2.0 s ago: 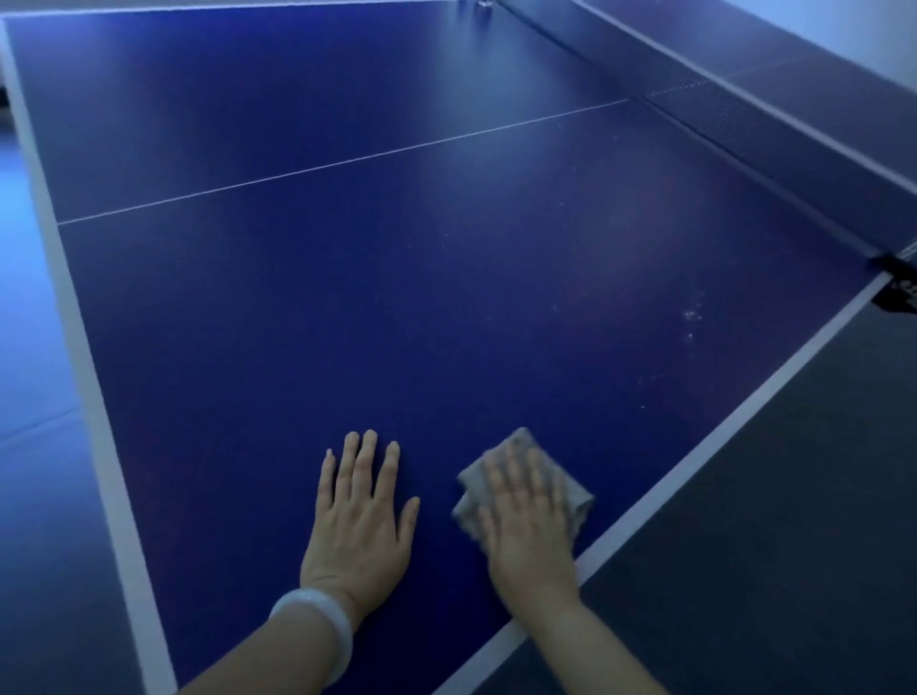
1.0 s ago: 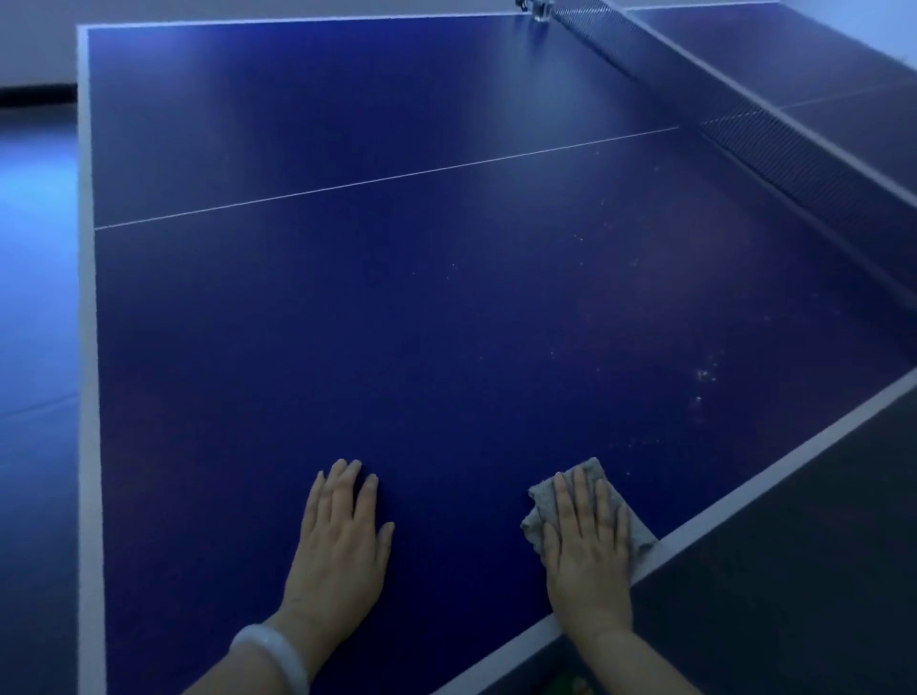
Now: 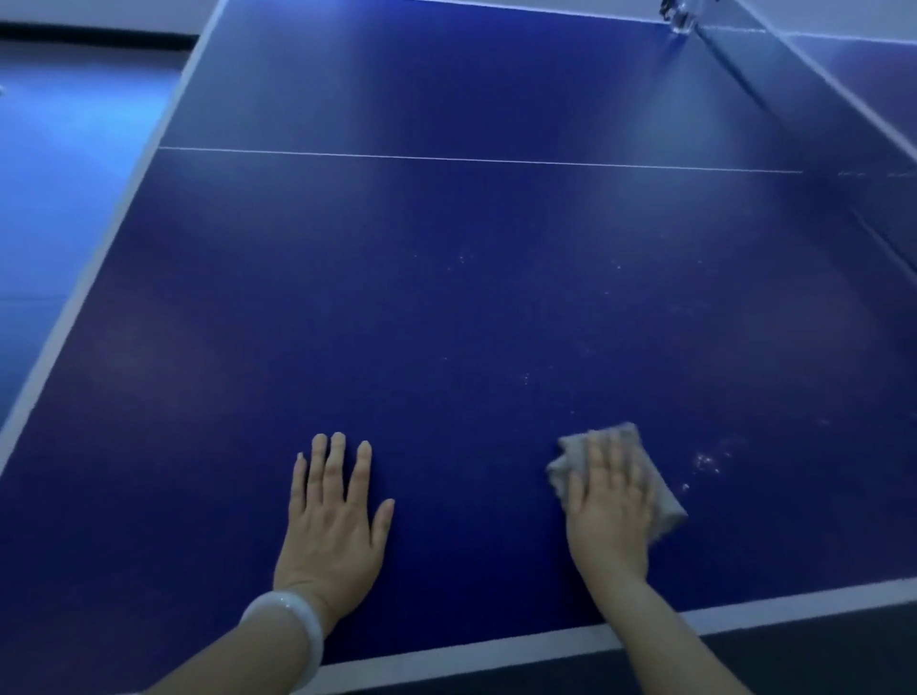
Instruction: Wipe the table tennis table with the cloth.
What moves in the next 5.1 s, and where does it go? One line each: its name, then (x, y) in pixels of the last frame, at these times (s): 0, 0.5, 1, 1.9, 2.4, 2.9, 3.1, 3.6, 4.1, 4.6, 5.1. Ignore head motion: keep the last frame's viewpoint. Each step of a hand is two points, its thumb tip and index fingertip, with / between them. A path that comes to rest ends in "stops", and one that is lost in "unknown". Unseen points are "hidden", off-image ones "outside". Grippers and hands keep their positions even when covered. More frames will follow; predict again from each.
gray cloth: (616, 481) (559, 409) (431, 373) (656, 483) (589, 553) (620, 553) (675, 553) (665, 520) (717, 495) (792, 496) (839, 483)
left hand: (388, 495)/(359, 449) (384, 501)/(358, 453) (385, 501)/(359, 451) (384, 498)/(357, 450) (385, 499)/(357, 450) (482, 511)/(465, 453) (563, 492)/(523, 443) (566, 492)/(516, 452) stops
right hand: (578, 477)/(598, 434) (530, 411)/(543, 371) (403, 385)/(405, 343) (626, 471)/(648, 438) (548, 559)/(564, 509) (581, 561)/(598, 512) (638, 569)/(639, 514) (633, 541)/(627, 487) (684, 500)/(689, 456) (755, 478)/(783, 445) (806, 460)/(832, 437)

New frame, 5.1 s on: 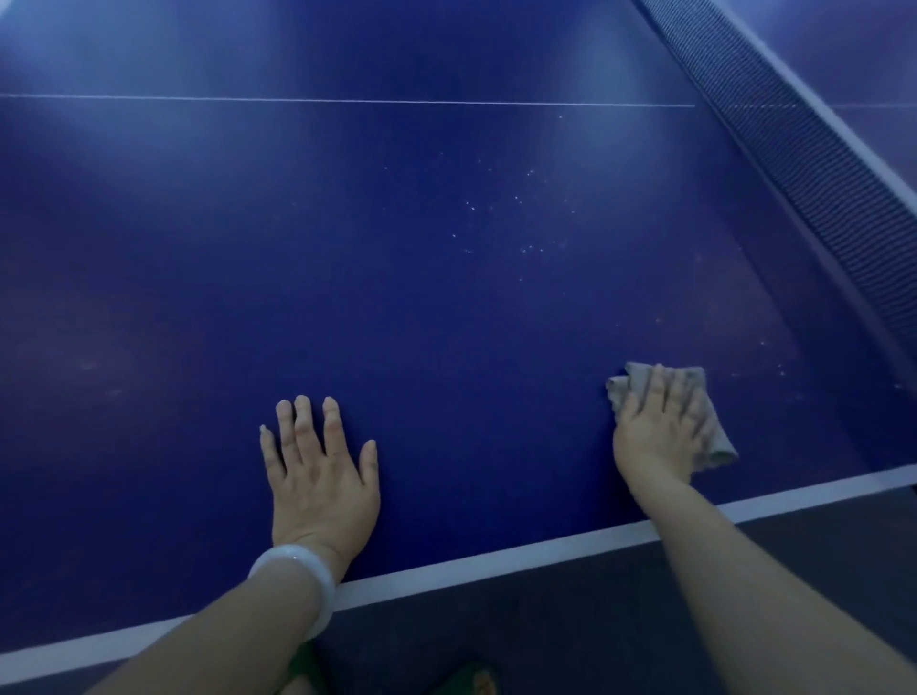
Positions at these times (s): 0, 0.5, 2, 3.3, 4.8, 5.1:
gray cloth: (669, 416) (676, 473) (751, 446) (652, 364) (862, 446) (882, 433)
left hand: (365, 443)/(323, 406) (364, 441)/(321, 402) (569, 409)/(521, 376) (568, 408)/(521, 377) (661, 410)/(636, 366) (713, 380)/(679, 337)
right hand: (637, 395)/(668, 371) (643, 462)/(668, 427) (711, 438)/(734, 402) (623, 374)/(624, 332) (831, 436)/(845, 406) (847, 424)/(877, 393)

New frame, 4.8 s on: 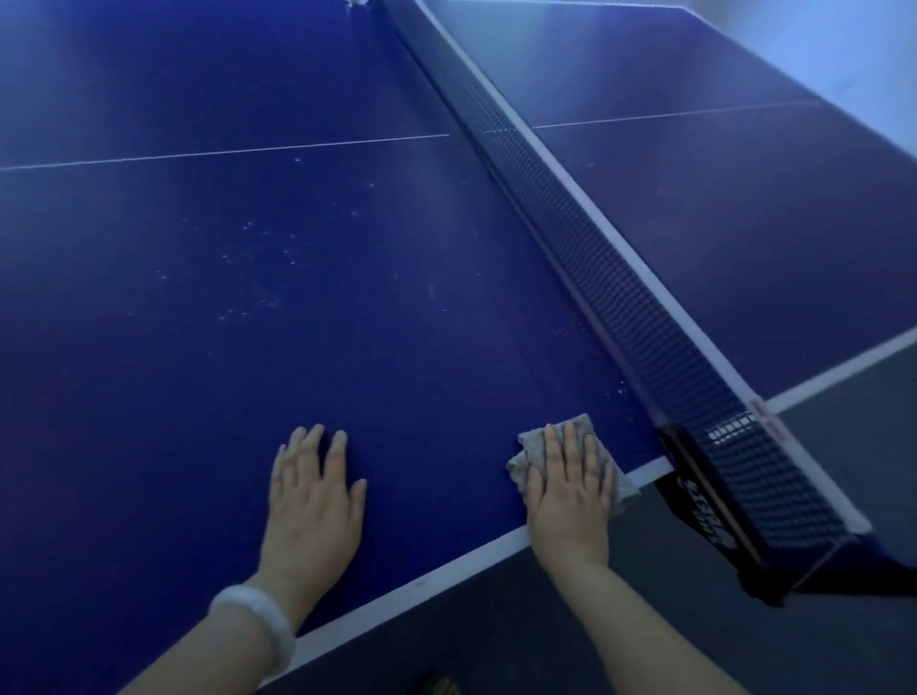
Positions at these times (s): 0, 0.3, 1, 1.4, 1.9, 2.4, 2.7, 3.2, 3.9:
gray cloth: (570, 469) (597, 447) (590, 378) (594, 371) (615, 383) (595, 419) (597, 433) (608, 436) (581, 403)
left hand: (359, 479)/(334, 432) (418, 430)/(389, 387) (419, 436)/(387, 403) (418, 434)/(385, 406) (420, 434)/(389, 401) stops
right hand: (540, 466)/(559, 427) (567, 444)/(592, 406) (562, 374)/(580, 341) (567, 367)/(582, 336) (591, 376)/(608, 346) (562, 404)/(593, 375) (566, 432)/(583, 394) (582, 433)/(608, 399) (548, 392)/(574, 363)

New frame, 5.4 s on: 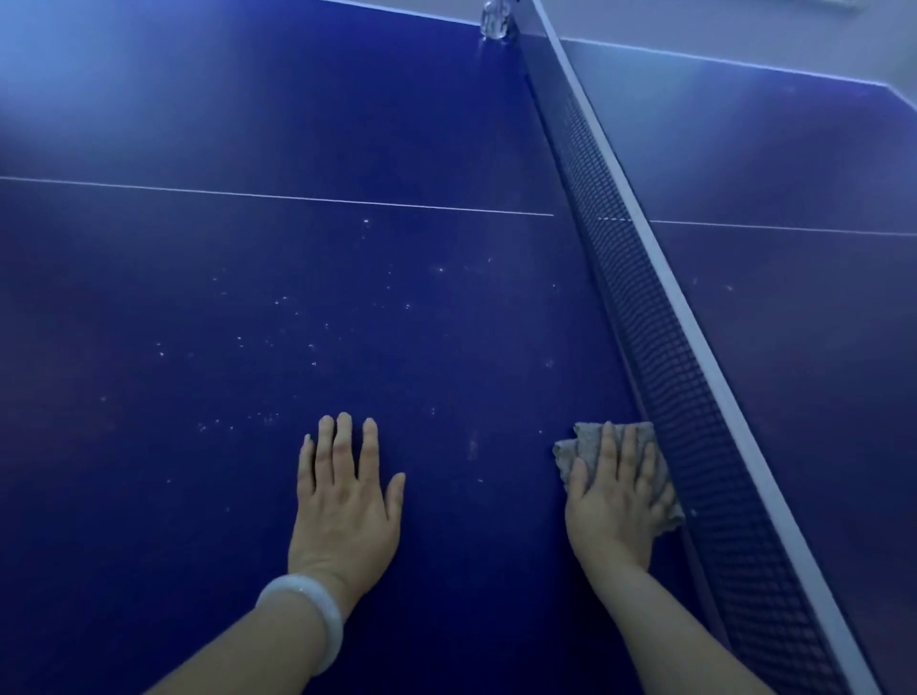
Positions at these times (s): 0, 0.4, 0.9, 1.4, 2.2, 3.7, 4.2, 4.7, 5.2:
gray cloth: (619, 477) (530, 375) (489, 346) (496, 335) (467, 282) (539, 461) (539, 464) (414, 460) (340, 491)
left hand: (395, 475)/(361, 432) (395, 469)/(361, 430) (396, 464)/(361, 435) (390, 472)/(361, 432) (390, 474)/(361, 434) (393, 467)/(362, 418) (168, 582)/(123, 527) (162, 589)/(118, 529) (154, 591)/(109, 531)
right hand: (585, 462)/(618, 427) (508, 376)/(508, 337) (468, 344)/(463, 308) (479, 340)/(471, 302) (446, 300)/(439, 265) (516, 457)/(530, 413) (510, 458)/(522, 415) (395, 471)/(397, 418) (315, 504)/(319, 442)

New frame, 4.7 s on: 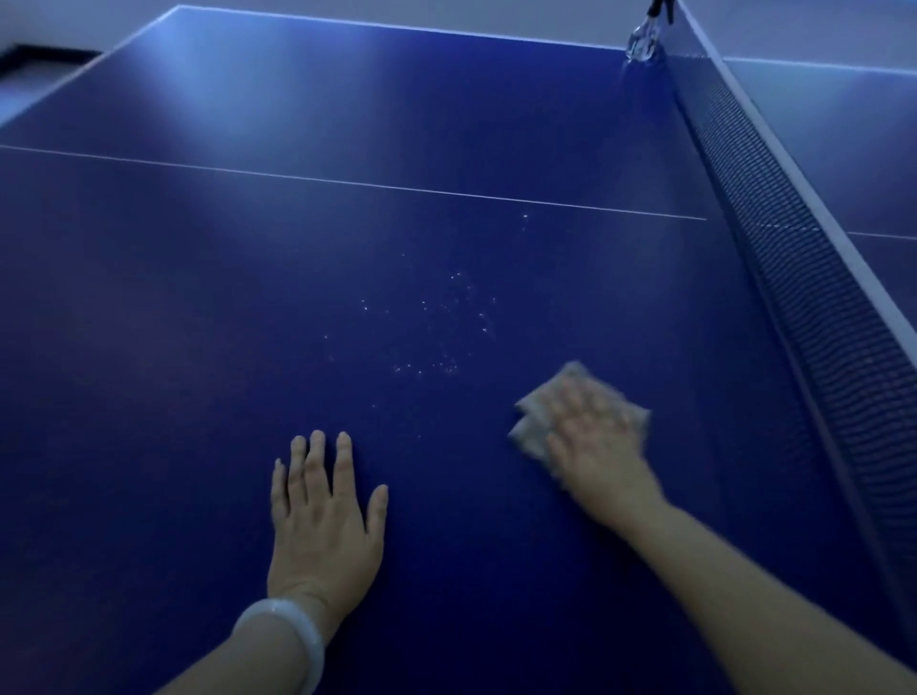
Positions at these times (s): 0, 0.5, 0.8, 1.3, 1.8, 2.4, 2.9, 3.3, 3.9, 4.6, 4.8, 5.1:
gray cloth: (579, 421) (513, 437) (631, 537) (567, 464) (511, 416) (493, 327) (556, 240) (374, 273) (402, 312) (463, 362) (464, 360) (395, 358)
left hand: (379, 484)/(339, 435) (374, 483)/(335, 434) (371, 484)/(334, 435) (366, 487)/(329, 437) (339, 377)/(275, 348) (349, 361)/(282, 341) (345, 358)/(280, 341) (348, 359)/(284, 341) (347, 361)/(283, 342) (334, 370)/(287, 342) (247, 395)/(217, 351) (202, 408)/(183, 367)
right hand: (562, 428)/(562, 383) (491, 445)/(496, 392) (582, 544)/(619, 478) (530, 451)/(558, 408) (486, 423)/(500, 373) (470, 323)/(471, 285) (539, 221)/(560, 212) (347, 278)/(345, 247) (374, 319)/(378, 280) (437, 356)/(460, 318) (437, 355)/(457, 317) (368, 352)/(393, 313)

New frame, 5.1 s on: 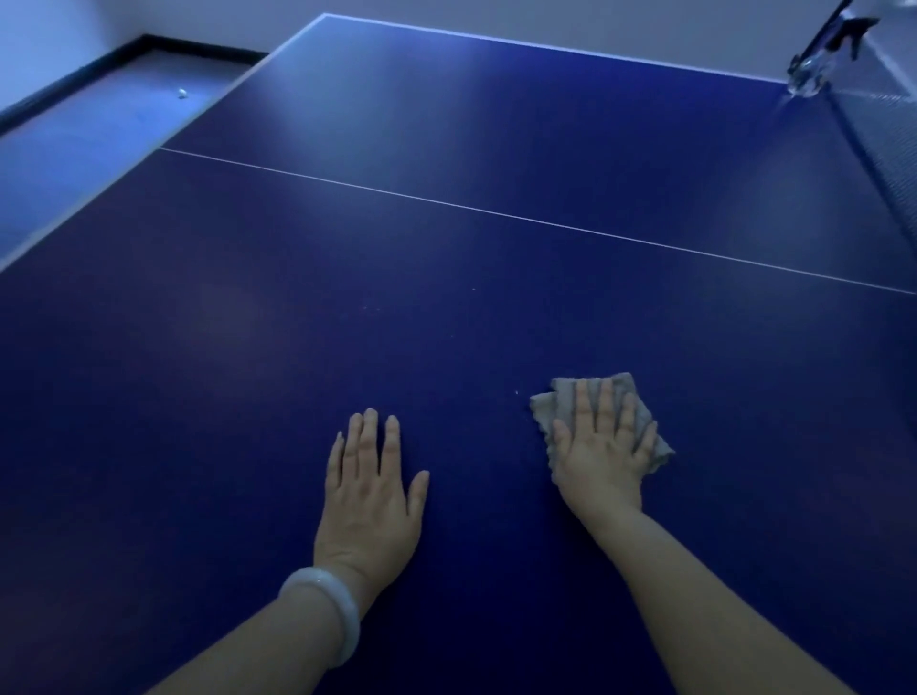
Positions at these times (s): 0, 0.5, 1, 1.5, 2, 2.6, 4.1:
gray cloth: (599, 428) (502, 387) (522, 455) (569, 533) (572, 577) (488, 516) (404, 296)
left hand: (421, 468)/(386, 414) (419, 468)/(386, 416) (418, 469)/(383, 416) (420, 471)/(385, 418) (416, 471)/(384, 418) (282, 417)/(242, 378) (273, 414)/(249, 383)
right hand: (569, 419)/(595, 377) (471, 384)/(484, 340) (487, 457)/(506, 410) (534, 528)/(564, 476) (530, 565)/(571, 519) (447, 522)/(478, 474) (377, 281)/(394, 255)

